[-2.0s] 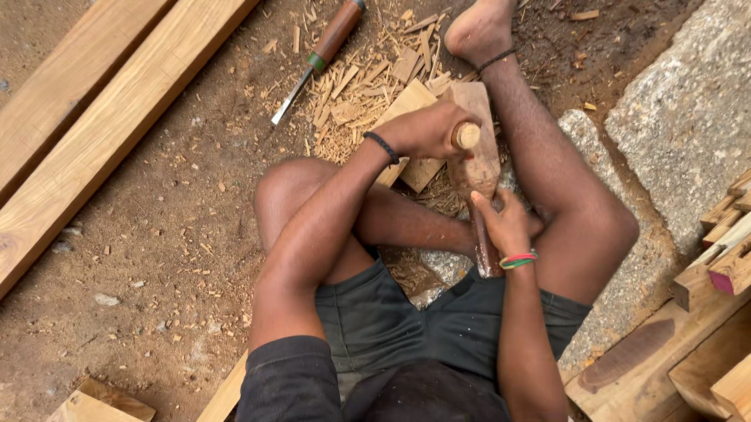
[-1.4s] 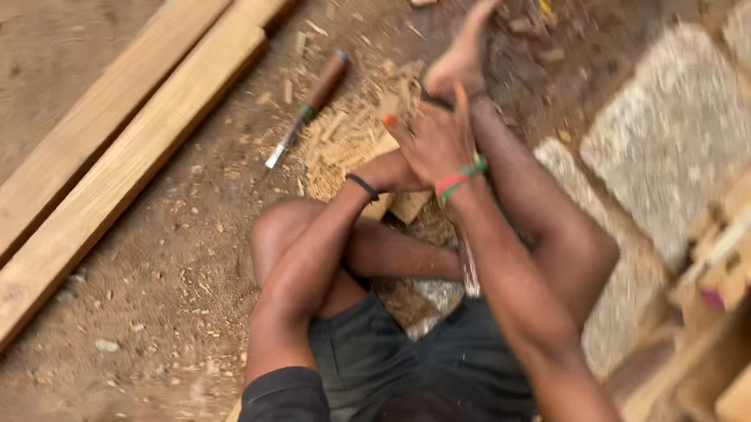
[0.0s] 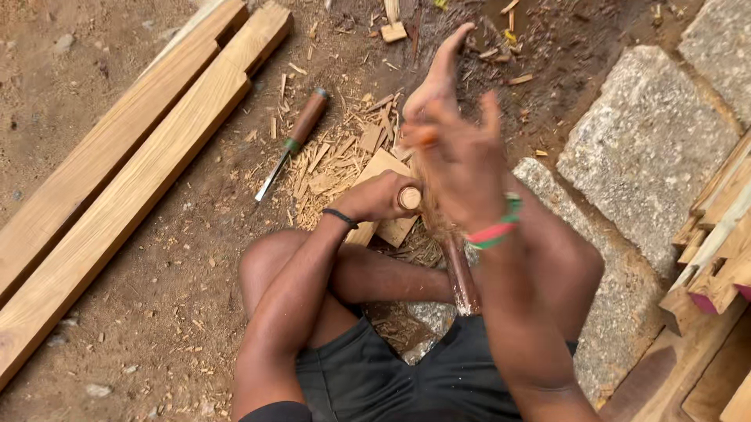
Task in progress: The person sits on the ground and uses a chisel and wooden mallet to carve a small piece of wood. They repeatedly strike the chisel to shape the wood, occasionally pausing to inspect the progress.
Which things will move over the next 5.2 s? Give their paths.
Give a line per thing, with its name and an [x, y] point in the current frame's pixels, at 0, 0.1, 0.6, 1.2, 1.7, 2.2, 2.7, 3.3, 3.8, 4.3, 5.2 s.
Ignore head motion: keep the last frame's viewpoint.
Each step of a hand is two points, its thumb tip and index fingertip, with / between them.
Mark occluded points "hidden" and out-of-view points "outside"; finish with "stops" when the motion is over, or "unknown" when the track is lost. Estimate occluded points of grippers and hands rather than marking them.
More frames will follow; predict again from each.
wide chisel with pale-topped wooden handle: [406, 198] [406, 200] [402, 203] hidden hidden [342, 156] [394, 186] [408, 201] [401, 209] [393, 210] [405, 200]
left hand: [413, 213]/[418, 194] [413, 217]/[418, 199] [411, 220]/[416, 202] [402, 210]/[408, 195] [399, 212]/[399, 198] [379, 167]/[368, 163] [414, 203]/[403, 192] [422, 220]/[424, 203] [411, 224]/[415, 206] [402, 226]/[410, 206] [414, 218]/[414, 202]
right hand: [417, 138]/[410, 140] [420, 140]/[412, 149] [435, 131]/[418, 141] [372, 167]/[395, 175] [369, 173]/[386, 173] [497, 164]/[464, 157] [456, 210]/[451, 203] [469, 171]/[458, 157] [383, 153]/[388, 156] [380, 152]/[388, 159] [478, 138]/[444, 118]

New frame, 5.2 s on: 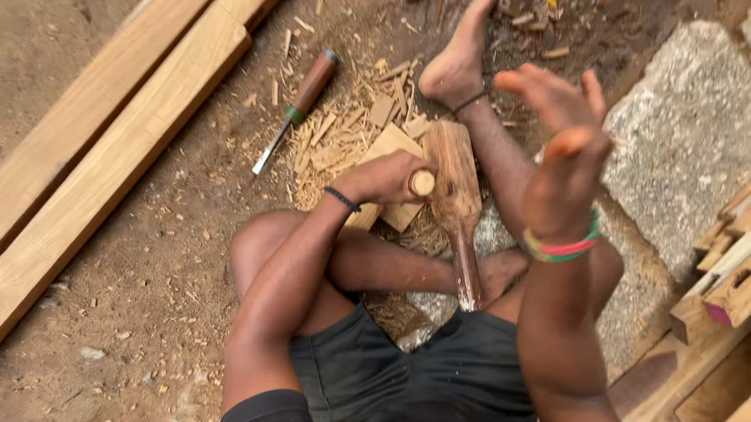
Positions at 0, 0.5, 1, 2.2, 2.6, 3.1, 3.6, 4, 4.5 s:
wide chisel with pale-topped wooden handle: [418, 183] [420, 185] [405, 168] [364, 160] [368, 172] [389, 168] [391, 165] [389, 166] [396, 172]
small wood piece with a mortise slot: [366, 215] [366, 215] [366, 215] [384, 197] [361, 219] hidden hidden hidden hidden
left hand: [426, 204]/[428, 186] [424, 203]/[427, 186] [417, 189]/[415, 164] [400, 160]/[376, 150] [403, 174]/[388, 166] [419, 168]/[405, 166] [421, 166]/[406, 164] [422, 168]/[407, 166] [425, 175]/[410, 169]
right hand: [529, 139]/[482, 102] [447, 133]/[419, 119] [461, 162]/[433, 140] [467, 182]/[469, 177] [463, 186]/[465, 182] [461, 188]/[464, 184] [465, 191]/[468, 186] [466, 191]/[468, 186] [466, 198]/[475, 190]

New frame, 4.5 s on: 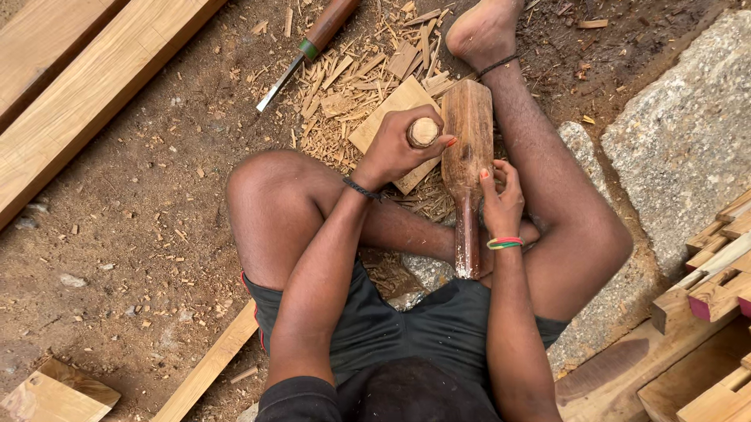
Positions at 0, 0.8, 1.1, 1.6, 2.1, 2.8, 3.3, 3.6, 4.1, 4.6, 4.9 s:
wide chisel with pale-topped wooden handle: [421, 134] [408, 124] [413, 124] [410, 125] [414, 120] [422, 132] [426, 127] [423, 134] [416, 121] [407, 105] [385, 100]
large wooden mallet: [467, 166] [467, 168] [470, 165] [583, 147] [642, 121] [523, 138] [553, 135] [538, 142] [502, 151] [505, 166] [474, 151]
left hand: [453, 141]/[437, 132] [444, 131]/[429, 128] [448, 132]/[432, 127] [445, 131]/[429, 126] [447, 129]/[431, 122] [444, 143]/[439, 130] [448, 149]/[438, 135] [446, 152]/[439, 137] [451, 158]/[451, 136] [436, 118]/[420, 113] [428, 98]/[416, 97]
right hand: [484, 171]/[494, 164] [459, 193]/[466, 180] [456, 196]/[462, 186] [506, 204]/[548, 183] [534, 170]/[571, 153] [522, 170]/[598, 134] [540, 172]/[597, 143] [539, 186]/[612, 142] [528, 195]/[579, 142] [495, 207]/[535, 165] [477, 190]/[501, 165]

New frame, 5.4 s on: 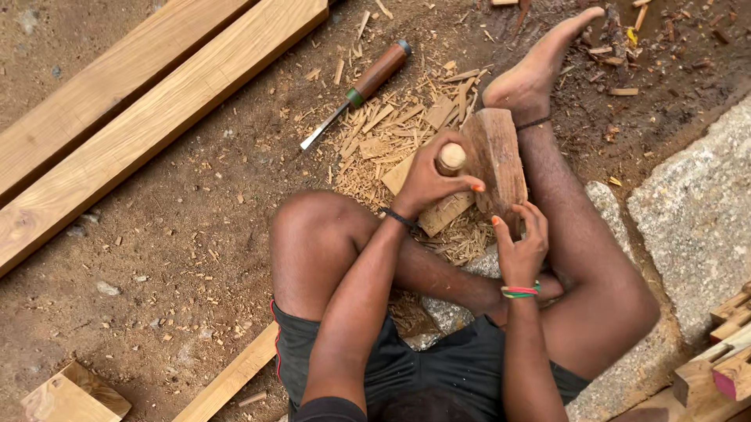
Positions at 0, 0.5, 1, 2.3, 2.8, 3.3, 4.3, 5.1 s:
wide chisel with pale-topped wooden handle: [449, 159] [445, 177] [412, 168] [427, 180] [431, 179] [432, 171] [439, 174] [450, 180]
small wood piece with a mortise slot: [420, 203] [409, 210] [398, 217] stops
left hand: [482, 181]/[464, 154] [475, 181]/[461, 171] [448, 168]/[436, 173] [455, 174]/[446, 179] [461, 177]/[450, 181] [465, 170]/[452, 174] [471, 175]/[456, 178] [480, 184]/[468, 177]
right hand: [499, 218]/[517, 209] [501, 219]/[510, 212] [497, 219]/[505, 213] [498, 215]/[505, 212] [497, 216]/[505, 213] [496, 218]/[504, 216] [534, 160]/[543, 149] [506, 125]/[495, 114]

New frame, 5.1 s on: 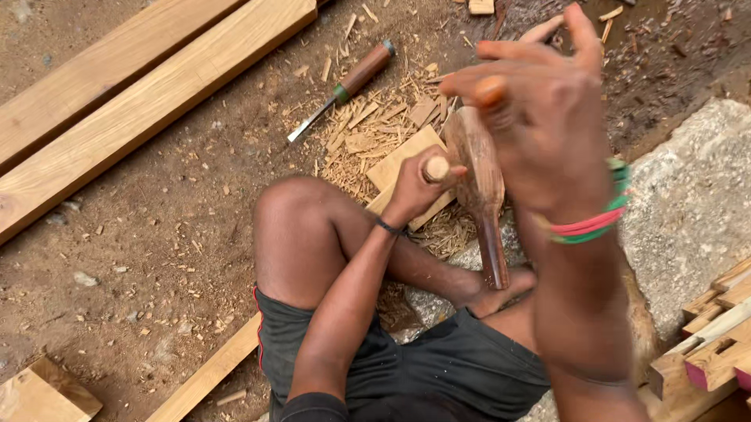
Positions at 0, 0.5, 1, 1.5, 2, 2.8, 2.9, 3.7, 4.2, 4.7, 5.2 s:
wide chisel with pale-topped wooden handle: [434, 171] [445, 173] [439, 167] [433, 162] [431, 164] [432, 164] [436, 164] [425, 152] [437, 169] [432, 159] [438, 167]
large wooden mallet: [480, 188] [480, 188] [480, 188] [479, 183] [476, 178] [475, 176] [475, 173] [576, 160] [535, 177] [548, 171] [590, 159]
right hand: [483, 102]/[474, 97] [469, 84]/[495, 59] [415, 146]/[430, 162] [489, 217]/[499, 210] [477, 210]/[472, 205] [469, 207]/[470, 205] [466, 206]/[468, 203] [543, 217]/[600, 182] [489, 215]/[512, 206] [548, 207]/[614, 160] [563, 195]/[640, 148]

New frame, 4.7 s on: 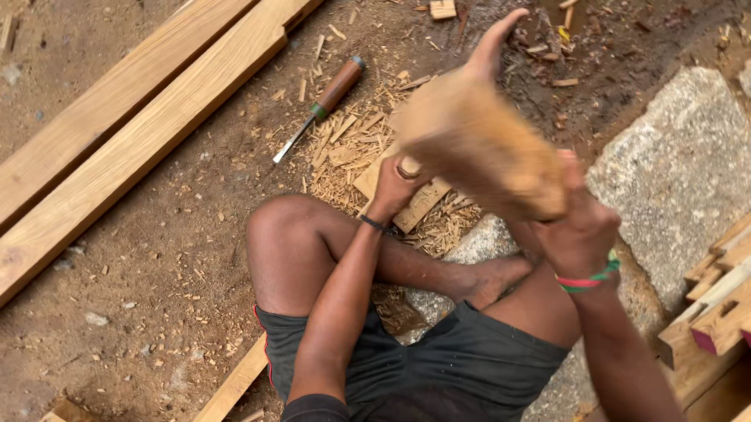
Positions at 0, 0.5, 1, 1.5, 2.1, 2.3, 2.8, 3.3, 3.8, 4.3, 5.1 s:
wide chisel with pale-topped wooden handle: [408, 169] [415, 176] [416, 171] [413, 168] [443, 190] [445, 213] [464, 236] [451, 230] [443, 227] [436, 226] [458, 231]
large wooden mallet: [499, 164] [530, 146] [525, 160] [539, 164] [491, 208] [491, 213] [412, 200] [364, 180] [298, 160] stops
left hand: [431, 172]/[423, 169] [436, 180]/[431, 176] [441, 177]/[430, 168] [433, 171]/[419, 169] [464, 186]/[448, 183] [476, 201]/[457, 193] [506, 234]/[498, 231] [489, 218]/[476, 222] [481, 208]/[466, 214] [483, 223]/[469, 219] [493, 221]/[478, 222]
right hand: [517, 200]/[566, 147] [525, 186]/[584, 132] [526, 190]/[579, 139] [523, 195]/[572, 151] [471, 229]/[485, 209] [481, 224]/[506, 208] [475, 231]/[482, 228] [490, 231]/[474, 227] [469, 237]/[470, 236] [422, 224]/[424, 219] [387, 191]/[395, 187]

